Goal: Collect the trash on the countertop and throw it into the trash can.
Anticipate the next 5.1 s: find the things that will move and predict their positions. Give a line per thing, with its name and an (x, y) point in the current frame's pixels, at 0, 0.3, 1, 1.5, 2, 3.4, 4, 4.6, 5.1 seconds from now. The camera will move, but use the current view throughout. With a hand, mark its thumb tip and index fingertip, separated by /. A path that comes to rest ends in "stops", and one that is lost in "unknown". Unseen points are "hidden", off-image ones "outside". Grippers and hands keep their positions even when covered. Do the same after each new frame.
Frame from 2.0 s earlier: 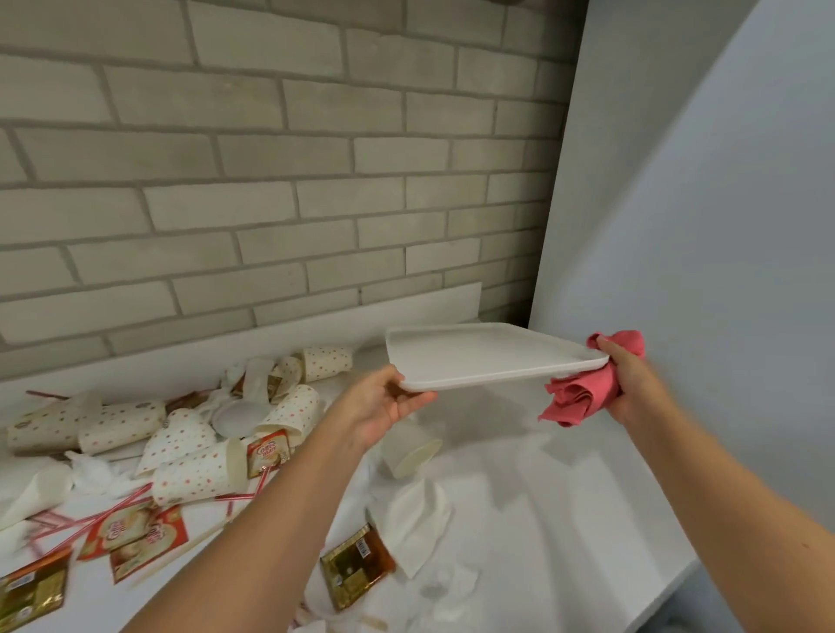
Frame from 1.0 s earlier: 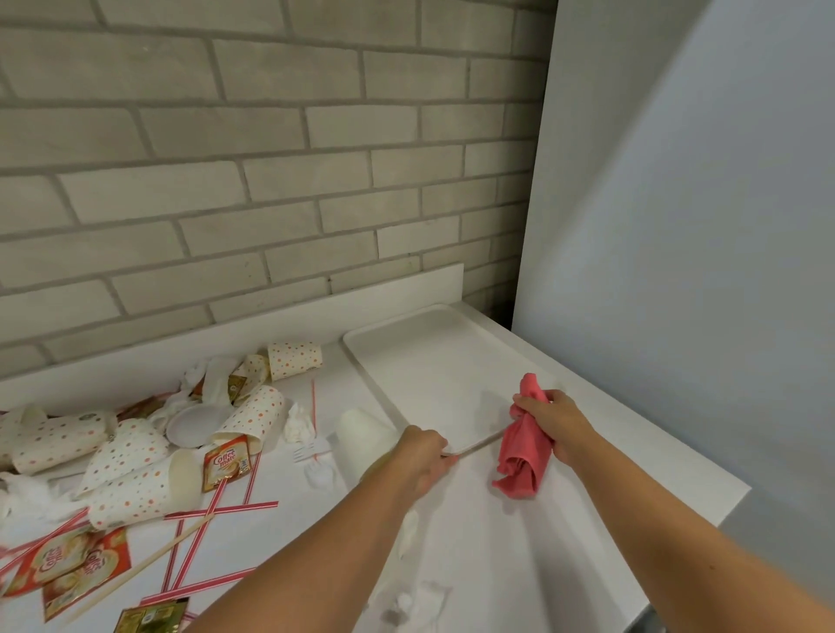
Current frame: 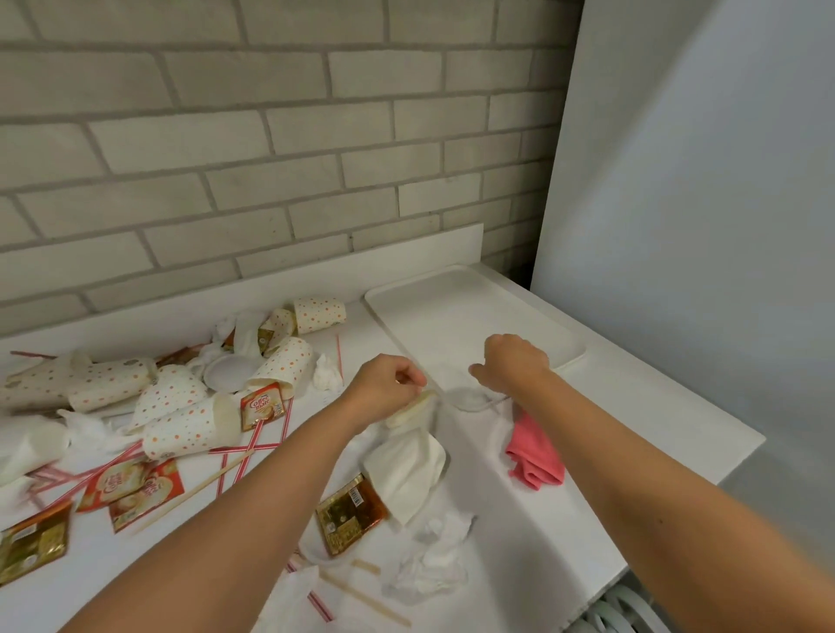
white paper cup: (412, 414) (412, 414) (409, 362) (631, 493) outside hidden hidden hidden hidden
crushed white paper cup: (406, 472) (406, 472) (402, 433) (568, 547) outside hidden hidden hidden hidden
crumpled white tissue: (433, 557) (433, 557) (433, 557) (433, 557) (433, 557) (431, 538) (379, 520) (332, 504) (374, 454)
gold foil sachet: (350, 514) (350, 514) (350, 514) (350, 514) (350, 514) (350, 514) (340, 505) (340, 510) (373, 473)
clear plastic lid: hidden outside outside outside outside outside outside (221, 618) (256, 570)
clear plastic lid: hidden hidden hidden hidden (318, 540) hidden hidden (325, 547) (359, 521)
left hand: (417, 385)/(426, 385) (431, 465)/(412, 420) (382, 424)/(393, 387) (527, 538)/(536, 515) outside outside/(330, 587) outside/(291, 584) (230, 604)/(216, 589) (250, 550)/(234, 545)
right hand: (477, 360)/(491, 352) (398, 384)/(416, 356) (411, 380)/(437, 327) (625, 460)/(656, 360) outside (428, 548)/(425, 525) (303, 554)/(359, 481) (301, 576)/(351, 494) (345, 504)/(369, 464)

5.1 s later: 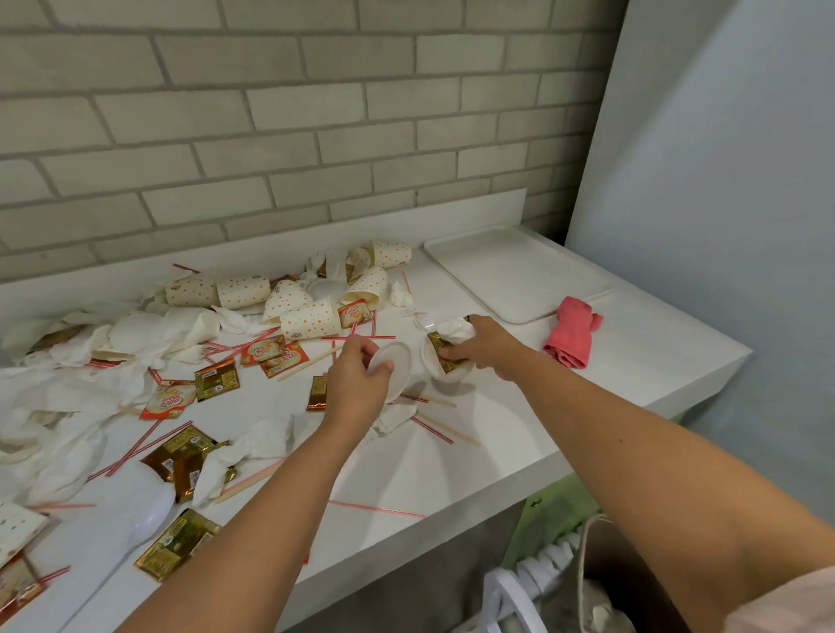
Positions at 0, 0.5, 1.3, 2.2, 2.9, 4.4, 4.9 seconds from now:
crumpled white tissue: (453, 328) (632, 408) hidden hidden hidden hidden hidden
gold foil sachet: (445, 352) (627, 438) outside stops
clear plastic lid: (391, 369) (595, 455) (632, 624) hidden hidden hidden hidden
clear plastic lid: (445, 364) (646, 456) hidden hidden hidden hidden hidden
bunch of wooden stirrers and red straw: (438, 423) (438, 423) (438, 423) (434, 428) (401, 411) (439, 367) (376, 367)
thin pink straw: (374, 508) (374, 508) (374, 508) (374, 508) (385, 489) (399, 362) (306, 367)
twisted white tissue: (394, 418) (394, 418) (394, 418) (394, 418) (394, 418) (392, 381) (297, 386)
left hand: (388, 358)/(380, 352) (569, 427)/(587, 420) (638, 540)/(634, 499) (399, 432)/(397, 434) (372, 480)/(370, 479) (379, 386)/(378, 379) (325, 376)/(305, 357)
right hand: (436, 353)/(449, 335) (642, 452)/(634, 426) (675, 569)/(670, 535) (436, 416)/(441, 401) (428, 397)/(425, 401) (463, 384)/(456, 394) (388, 371)/(407, 400)

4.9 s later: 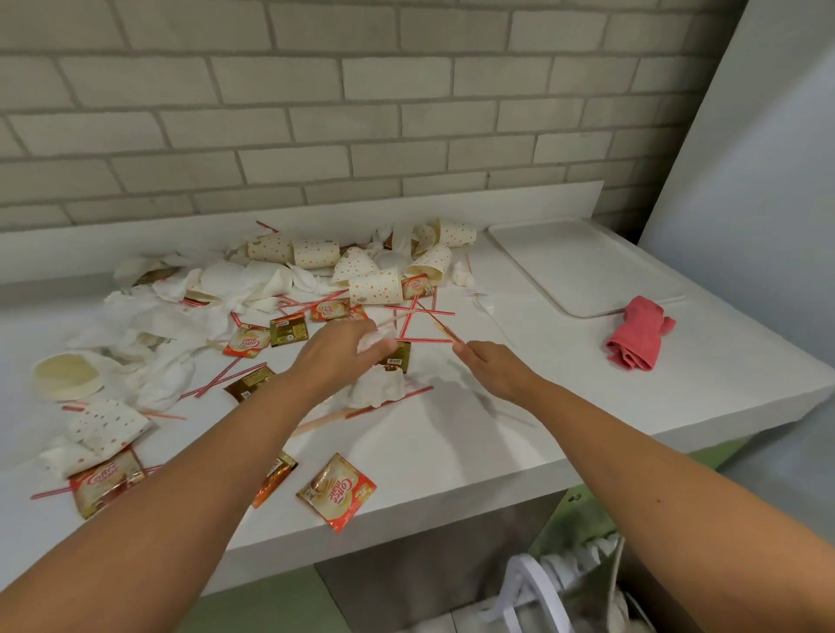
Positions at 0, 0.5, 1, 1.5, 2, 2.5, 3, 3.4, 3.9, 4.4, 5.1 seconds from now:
bunch of wooden stirrers and red straw: (450, 333) (429, 352) (476, 368) (655, 463) (784, 628) hidden hidden hidden hidden hidden hidden
thin pink straw: (389, 322) (370, 423) (410, 427) (616, 459) (694, 566) (684, 553) (724, 570) outside hidden hidden hidden
twisted white tissue: (376, 339) (348, 437) (380, 438) (574, 468) (634, 573) (635, 573) (658, 603) (632, 619) (632, 619) (632, 619) hidden
orange creamer sachet: (337, 491) (338, 499) (384, 481) (616, 525) outside outside outside outside outside hidden hidden
crumpled white napkin: (378, 385) (378, 385) (378, 385) (378, 385) (378, 385) (378, 385) (378, 385) (378, 385) (378, 385) (378, 385) (361, 390)
left hand: (398, 336)/(379, 317) (353, 496)/(360, 419) (400, 464)/(385, 428) (601, 487)/(595, 480) (669, 599)/(647, 593) (686, 602)/(654, 592) (705, 602)/(702, 606) (724, 578)/(693, 552) (683, 478)/(687, 498) (436, 389)/(439, 389) (313, 387)/(316, 372)
right hand: (455, 341)/(471, 371) (439, 360)/(432, 376) (493, 379)/(485, 398) (642, 463)/(649, 484) outside (765, 611)/(753, 600) (779, 624)/(765, 612) (781, 627)/(770, 623) (689, 534)/(687, 546) (497, 416)/(482, 427) (358, 378)/(368, 399)

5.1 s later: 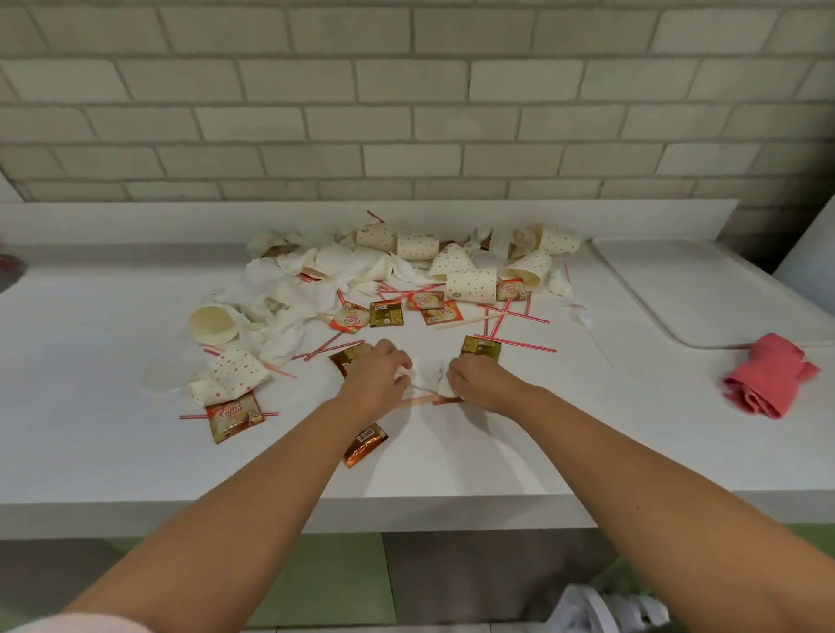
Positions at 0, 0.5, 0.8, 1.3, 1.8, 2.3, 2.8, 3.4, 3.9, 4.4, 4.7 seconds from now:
long white tissue: (410, 376) (418, 364) (408, 316) (370, 423) (405, 405) (386, 349) (437, 367) (560, 345) (834, 533) outside outside
crumpled white napkin: (446, 381) (460, 385) hidden hidden hidden hidden hidden (679, 429) outside outside outside
wooden stirrer and red straw: (431, 401) (432, 403) (432, 389) (441, 380) (466, 378) (508, 410) (538, 435) (662, 386) outside outside outside
gold foil sachet: (364, 444) (364, 444) (364, 444) (353, 448) (385, 436) (390, 379) (431, 402) (584, 390) outside hidden hidden
gold foil sachet: (386, 373) (386, 373) (386, 373) (386, 373) (386, 373) (401, 360) (453, 387) (597, 371) outside hidden hidden
gold foil sachet: (480, 348) (480, 348) (480, 348) (480, 348) (480, 348) (474, 352) (485, 362) (611, 369) outside hidden hidden
left hand: (407, 369)/(411, 356) (412, 349)/(416, 336) (394, 309)/(400, 305) (359, 447)/(380, 408) (403, 423)/(398, 389) (399, 360)/(377, 351) (442, 384)/(422, 370) (583, 364)/(569, 363) outside/(825, 543) outside outside
right hand: (451, 368)/(457, 390) (444, 403)/(448, 380) (450, 389)/(448, 379) (470, 386)/(459, 377) (494, 393)/(481, 378) (490, 363)/(481, 346) (509, 379)/(491, 358) (633, 376)/(630, 390) outside outside outside

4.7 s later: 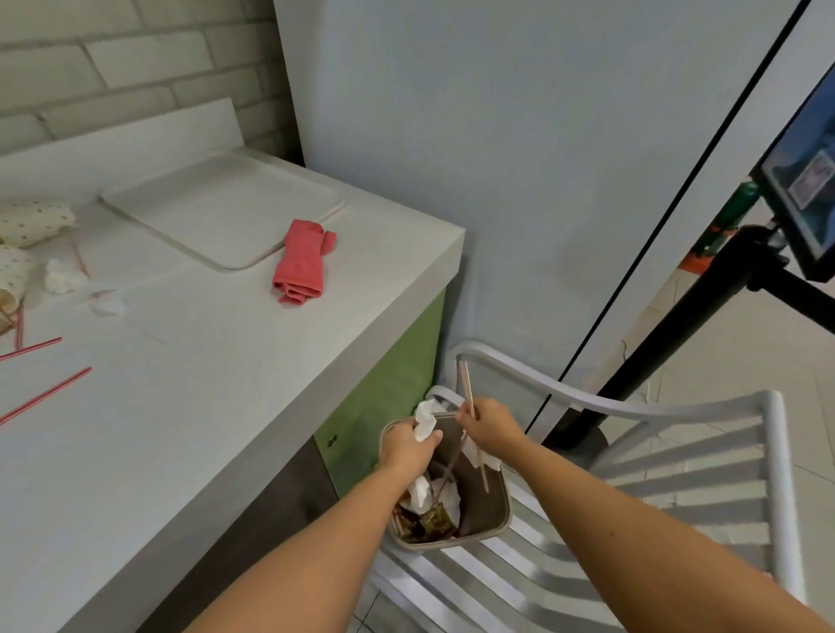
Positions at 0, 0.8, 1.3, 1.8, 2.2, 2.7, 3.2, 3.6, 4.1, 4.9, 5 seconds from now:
long white tissue: (424, 422) (410, 494) (410, 494) hidden hidden hidden hidden hidden hidden hidden hidden
crumpled white napkin: (479, 453) (445, 499) (445, 499) hidden hidden hidden hidden hidden hidden hidden hidden
wooden stirrer and red straw: (471, 418) (408, 527) hidden hidden hidden hidden hidden hidden hidden hidden hidden
gold foil sachet: outside outside outside outside outside outside outside outside outside (238, 360) (294, 351)
crushed polka-dot paper cup: outside outside outside outside outside outside outside outside outside (186, 379) (254, 367)
left hand: (438, 430)/(427, 426) (400, 416)/(402, 403) (245, 370)/(256, 380) outside outside outside unknown
right hand: (461, 411)/(462, 417) (426, 417)/(417, 420) (262, 375)/(271, 388) outside outside outside outside outside outside (219, 361)/(198, 344) (275, 353)/(253, 335)

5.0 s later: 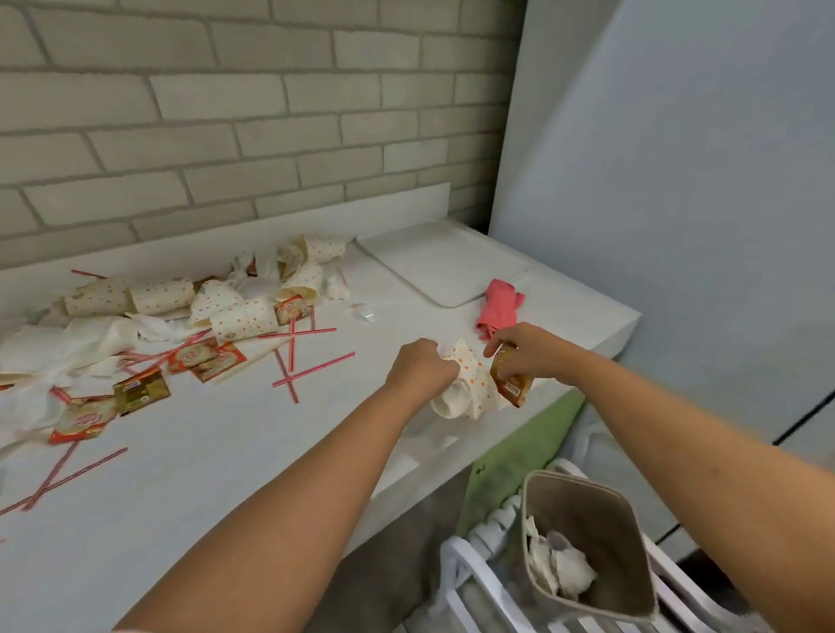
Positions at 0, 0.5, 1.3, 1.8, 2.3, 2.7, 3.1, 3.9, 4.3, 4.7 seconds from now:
gold foil sachet: (510, 376) (617, 463) hidden hidden hidden hidden hidden hidden hidden hidden
crushed polka-dot paper cup: (463, 382) (573, 479) (562, 573) (562, 573) (562, 573) hidden hidden hidden hidden hidden
red striped straw: (313, 369) (313, 369) (313, 369) (313, 369) (313, 369) (313, 367) (307, 383) (318, 371) (321, 340) (317, 344)
wooden stirrer: (248, 362) (248, 362) (248, 362) (248, 362) (248, 362) (260, 355) (272, 349) hidden hidden hidden
red striped straw: (287, 376) (287, 376) (287, 376) (287, 376) (287, 376) (287, 376) (287, 376) (280, 389) (276, 396) hidden
left hand: (452, 364)/(438, 356) (569, 447)/(554, 435) (612, 481)/(605, 494) (587, 441)/(585, 437) (395, 353)/(400, 351) (265, 352)/(262, 344) (261, 361)/(257, 365) (266, 358)/(267, 362) (255, 359)/(257, 350) (255, 358)/(255, 351)
right hand: (501, 373)/(484, 357) (615, 446)/(594, 430) (647, 502)/(633, 485) (610, 470)/(595, 457) (453, 379)/(450, 382) (351, 359)/(346, 360) (323, 368)/(318, 364) (349, 372)/(339, 370) (347, 341)/(341, 340) (324, 330)/(323, 325)

